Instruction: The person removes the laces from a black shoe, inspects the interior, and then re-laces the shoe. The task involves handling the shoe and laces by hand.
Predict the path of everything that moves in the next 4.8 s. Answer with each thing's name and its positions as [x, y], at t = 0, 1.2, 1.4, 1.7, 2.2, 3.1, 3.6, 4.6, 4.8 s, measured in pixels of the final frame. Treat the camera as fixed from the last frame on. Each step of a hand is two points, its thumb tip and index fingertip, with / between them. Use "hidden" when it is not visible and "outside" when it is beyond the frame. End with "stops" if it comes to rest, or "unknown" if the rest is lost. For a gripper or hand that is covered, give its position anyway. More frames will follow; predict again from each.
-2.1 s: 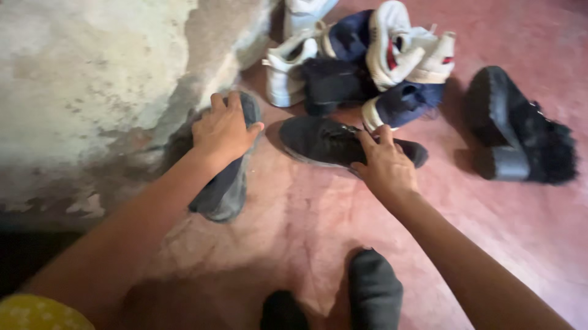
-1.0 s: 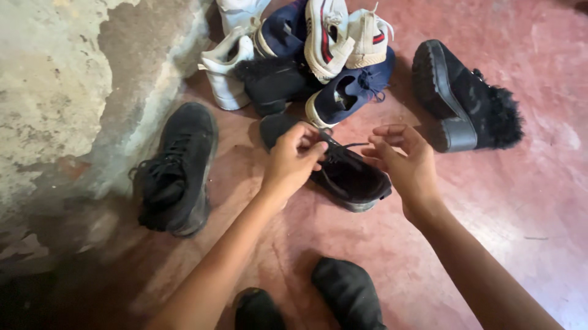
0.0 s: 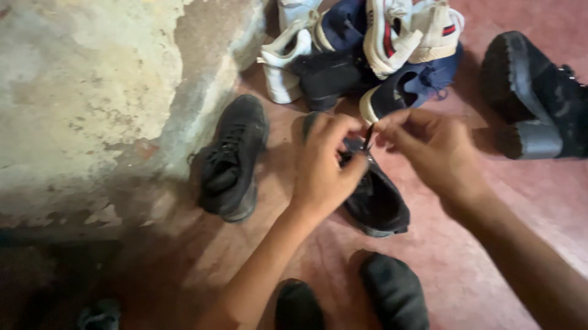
black low-top sneaker: [360, 179] [316, 178] [316, 178] [322, 174] [351, 169] [348, 164] [352, 156] stops
black shoelace: [366, 147] [311, 164] [318, 162] [317, 150] [317, 150] [338, 149] [344, 155] [349, 140] [349, 151]
left hand: [361, 152]/[359, 138] [205, 141]/[195, 136] [196, 141]/[163, 122] [318, 181]/[313, 166] [305, 149]/[303, 151] [368, 182]/[352, 175] [315, 148]/[329, 173] [359, 162]/[343, 154] [345, 160]/[335, 165]
right hand: [383, 127]/[378, 130] [520, 79]/[510, 82] [454, 119]/[463, 109] [337, 193]/[348, 166] [377, 179]/[383, 158] [373, 170]/[378, 148] [385, 160]/[387, 137] [373, 157]/[377, 141] [376, 161]/[380, 144]

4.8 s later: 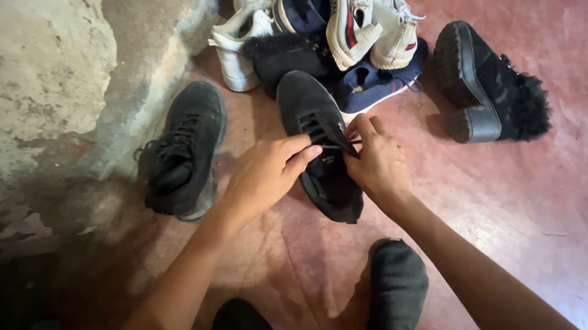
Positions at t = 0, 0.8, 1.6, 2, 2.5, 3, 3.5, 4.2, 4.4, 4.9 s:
black low-top sneaker: [322, 147] [322, 154] [311, 175] [308, 157] [311, 152] [301, 143] [301, 153] [305, 155] [324, 152] [330, 161]
black shoelace: [320, 141] [302, 134] [313, 149] [311, 153] [315, 134] [306, 125] [303, 132] [307, 134] [313, 135] [325, 151]
left hand: [316, 151]/[305, 157] [306, 166]/[291, 143] [324, 182]/[294, 173] [287, 157]/[271, 156] [280, 151]/[262, 156] [259, 143]/[249, 148] [287, 150]/[278, 132] [301, 140]/[293, 134] [301, 142]/[300, 146] [321, 144]/[317, 134]
right hand: [348, 151]/[351, 132] [334, 160]/[316, 140] [328, 156]/[335, 152] [329, 167]/[343, 168] [367, 115]/[368, 141] [381, 132]/[372, 133] [374, 135]/[378, 122] [325, 164]/[337, 154] [344, 159]/[352, 146] [345, 166]/[351, 149]

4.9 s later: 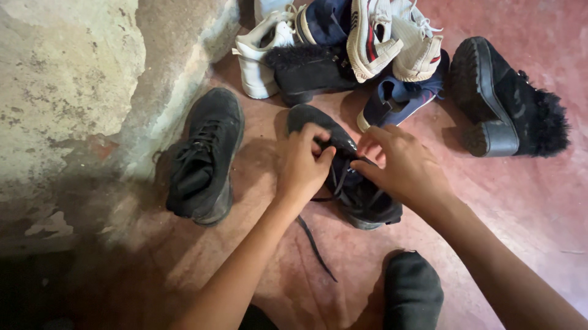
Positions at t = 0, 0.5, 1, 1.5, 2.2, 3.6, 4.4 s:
black low-top sneaker: [342, 167] [342, 165] [344, 164] [336, 185] [327, 168] [340, 151] [332, 159]
black shoelace: [336, 158] [332, 152] [333, 147] [327, 166] [324, 141] [339, 142] [327, 138]
left hand: [333, 150]/[329, 141] [325, 135]/[328, 139] [325, 122]/[330, 135] [344, 153]/[337, 154] [316, 117]/[315, 108] [345, 99]/[355, 121] [322, 152]/[313, 147]
right hand: [357, 173]/[363, 156] [363, 157]/[366, 146] [368, 165]/[367, 147] [353, 179]/[352, 164] [340, 138]/[339, 151] [352, 172]/[351, 136] [350, 169]/[331, 145]

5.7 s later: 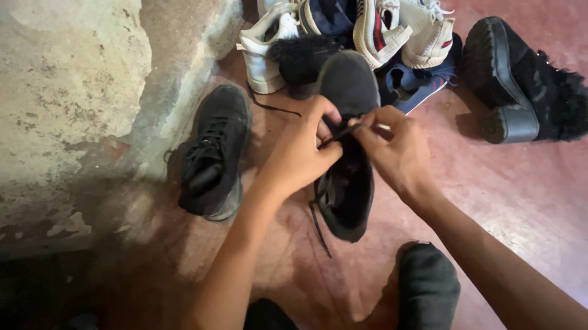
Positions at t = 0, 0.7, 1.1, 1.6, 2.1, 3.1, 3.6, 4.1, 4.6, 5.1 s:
black low-top sneaker: [347, 147] [333, 165] [337, 169] [342, 169] [336, 158] [343, 159] [317, 155] [322, 164] [328, 163] [329, 163]
black shoelace: [342, 132] [339, 143] [323, 155] [359, 131] [326, 138] [344, 137] [326, 138] [321, 139] [321, 139] [334, 145]
left hand: [341, 144]/[334, 121] [333, 152]/[333, 117] [318, 167]/[306, 158] [328, 158]/[313, 159] [319, 152]/[304, 150] [336, 169]/[329, 164] [306, 163]/[295, 156] [302, 158]/[289, 159] [313, 159]/[313, 140] [337, 132]/[332, 133]
right hand: [361, 130]/[366, 131] [338, 160]/[337, 152] [338, 148]/[335, 162] [400, 99]/[387, 108] [340, 132]/[337, 162] [340, 152]/[345, 153] [383, 125]/[398, 107] [345, 162]/[353, 150] [350, 168]/[355, 143] [349, 172]/[348, 143]

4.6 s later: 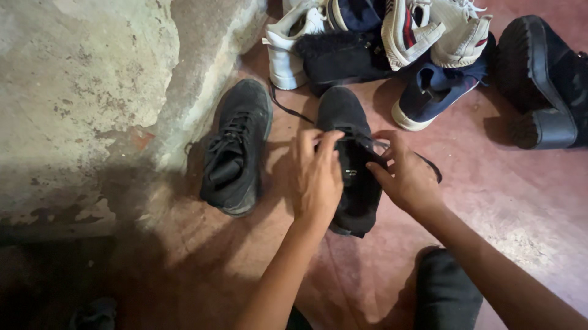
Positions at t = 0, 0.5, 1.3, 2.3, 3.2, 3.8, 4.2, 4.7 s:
black low-top sneaker: [349, 160] [350, 161] [350, 167] [343, 163] [304, 174] [310, 183] [314, 177] [308, 180]
black shoelace: [349, 136] [357, 143] [354, 141] [344, 142] [302, 153] [307, 171] [315, 163] [319, 167]
left hand: [335, 156]/[337, 136] [361, 129]/[355, 130] [342, 119]/[341, 120] [351, 142]/[343, 126] [280, 179]/[266, 155] [270, 177]/[266, 164] [279, 178]/[274, 162] [278, 181]/[269, 161]
right hand: [371, 167]/[378, 142] [369, 171]/[371, 142] [367, 173]/[375, 154] [355, 170]/[359, 143] [317, 155]/[323, 156] [318, 168]/[339, 167] [325, 139]/[334, 158] [325, 138]/[321, 155]

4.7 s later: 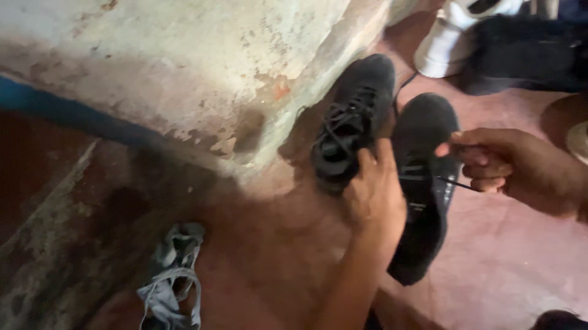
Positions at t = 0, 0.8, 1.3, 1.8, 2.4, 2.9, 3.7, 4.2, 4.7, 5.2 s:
black low-top sneaker: [424, 185] [440, 173] [482, 206] [490, 196] [473, 191] [478, 180] [519, 183] [515, 202] [520, 196] [506, 203]
black shoelace: [435, 174] [471, 140] [528, 141] [539, 166] [535, 132] [472, 112] [452, 137] [500, 148] [508, 147] [513, 156]
left hand: [386, 174]/[384, 149] [414, 157]/[416, 122] [493, 176]/[498, 162] [519, 198]/[523, 190] [574, 138]/[562, 146] [422, 70]/[420, 70] [507, 163]/[502, 150] [491, 166]/[481, 166] [484, 176]/[471, 175] [510, 172]/[516, 168]
right hand: [458, 143]/[443, 161] [563, 162]/[528, 167] outside/[557, 100] [527, 196]/[527, 154] [479, 204]/[511, 162] [508, 206]/[519, 161] [507, 183]/[513, 161] [577, 169]/[557, 181] outside/[583, 172] [547, 177]/[522, 181]

